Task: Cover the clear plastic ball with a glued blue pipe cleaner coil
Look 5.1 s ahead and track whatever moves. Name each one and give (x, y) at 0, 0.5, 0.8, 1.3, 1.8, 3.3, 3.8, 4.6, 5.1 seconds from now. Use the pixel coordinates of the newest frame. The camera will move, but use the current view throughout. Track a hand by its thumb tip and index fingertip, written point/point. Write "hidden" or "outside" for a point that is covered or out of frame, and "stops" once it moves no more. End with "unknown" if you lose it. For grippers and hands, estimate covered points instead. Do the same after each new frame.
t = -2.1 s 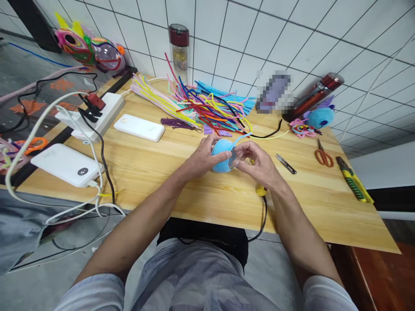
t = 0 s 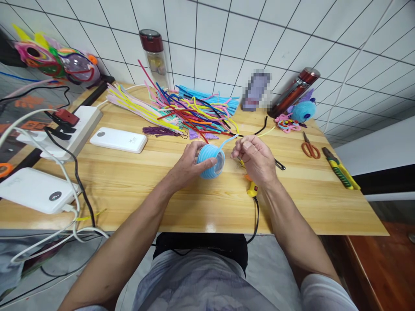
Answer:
left hand: (216, 160)/(207, 148) (217, 159)/(206, 148) (217, 160)/(207, 148) (216, 160)/(207, 148) (216, 161)/(207, 148) (218, 158)/(212, 145) (227, 163)/(225, 159) (221, 161)/(219, 165) (222, 162)/(221, 164)
right hand: (241, 141)/(241, 146) (245, 142)/(249, 148) (247, 141)/(252, 151) (243, 141)/(243, 147) (250, 139)/(248, 148) (244, 142)/(247, 145) (227, 156)/(232, 163) (221, 156)/(228, 165) (222, 156)/(227, 166)

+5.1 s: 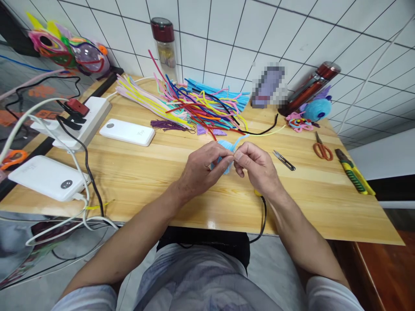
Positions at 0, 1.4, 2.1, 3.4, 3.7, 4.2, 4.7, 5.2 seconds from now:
left hand: (233, 158)/(232, 161) (232, 159)/(236, 155) (227, 158)/(227, 165) (190, 138)/(196, 139) (196, 140)/(203, 139) (231, 165)/(221, 138) (230, 175)/(220, 139) (231, 163)/(219, 138)
right hand: (234, 152)/(238, 163) (234, 155)/(242, 163) (230, 159)/(237, 166) (266, 141)/(260, 142) (278, 139)/(268, 139) (271, 140)/(265, 139) (256, 143)/(249, 140) (256, 141)/(247, 141)

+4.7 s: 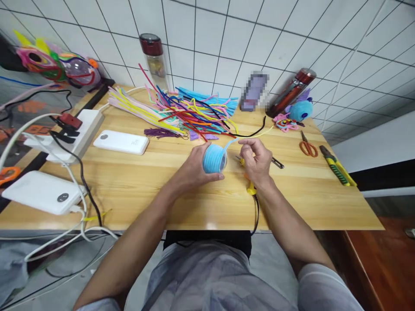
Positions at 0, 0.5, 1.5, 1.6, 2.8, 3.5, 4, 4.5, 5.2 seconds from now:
clear plastic ball wrapped in blue pipe cleaner: (214, 160) (214, 160) (224, 149) (221, 150) (219, 161) (218, 160) stops
left hand: (222, 178)/(211, 144) (223, 166)/(211, 143) (222, 142)/(217, 136) (219, 144)/(216, 138) (225, 155)/(221, 146) (222, 153)/(221, 143) (221, 149)/(223, 148) (215, 146)/(223, 147) (221, 154)/(223, 148)
right hand: (244, 146)/(238, 144) (242, 145)/(235, 145) (222, 164)/(230, 138) (220, 165)/(228, 139) (229, 157)/(226, 156) (229, 154)/(228, 157) (226, 152)/(227, 154) (224, 148)/(218, 151) (229, 156)/(219, 150)

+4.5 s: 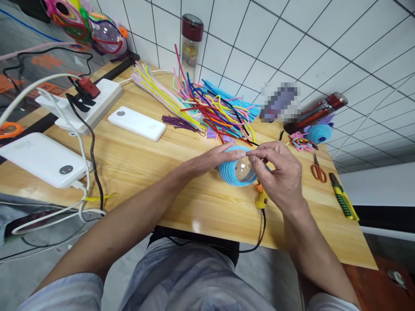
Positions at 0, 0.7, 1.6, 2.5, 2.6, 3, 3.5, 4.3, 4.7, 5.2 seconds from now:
left hand: (243, 152)/(245, 153) (246, 161)/(244, 154) (244, 159)/(242, 152) (241, 157)/(238, 145) (241, 157)/(238, 145) (240, 155)/(238, 145) (243, 160)/(239, 146) (244, 162)/(239, 147) (245, 166)/(240, 148) (246, 168)/(241, 152)
right hand: (252, 156)/(244, 157) (253, 165)/(245, 156) (248, 171)/(243, 159) (241, 167)/(245, 158) (242, 166)/(246, 158) (241, 167)/(247, 158) (241, 167)/(246, 159) (247, 168)/(245, 158) (255, 163)/(248, 161) (254, 163)/(246, 161)

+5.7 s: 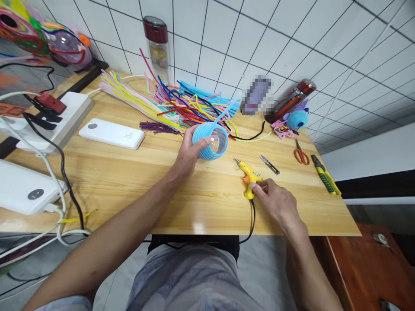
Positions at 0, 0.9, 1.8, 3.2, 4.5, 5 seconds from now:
clear plastic ball wrapped in blue pipe cleaner: (211, 141) (210, 142) (213, 146) (216, 147) stops
yellow hot glue gun: (250, 177) (281, 148) (255, 152) (252, 155) (255, 156) (256, 155)
left hand: (209, 137)/(202, 128) (207, 136)/(204, 131) (214, 143)/(205, 133) (223, 150)/(208, 132) (224, 151)/(211, 132) (225, 151)/(211, 133)
right hand: (254, 181)/(261, 186) (268, 160)/(263, 158) (250, 165)/(240, 165) (247, 166)/(240, 166) (249, 167)/(244, 173) (250, 166)/(245, 172)

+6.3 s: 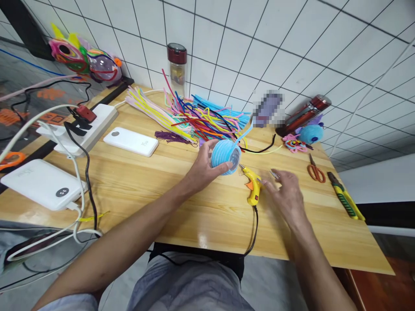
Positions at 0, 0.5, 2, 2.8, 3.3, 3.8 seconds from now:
clear plastic ball wrapped in blue pipe cleaner: (225, 157) (230, 165) (228, 170) stops
left hand: (233, 165)/(219, 142) (237, 175)/(227, 151) (234, 177)/(228, 155) (232, 186)/(231, 153) (234, 185)/(232, 154) (236, 176)/(228, 156)
right hand: (261, 176)/(268, 169) (246, 164)/(240, 160) (241, 168)/(239, 170) (243, 166)/(242, 169) (243, 167)/(242, 169) (240, 168)/(240, 168)

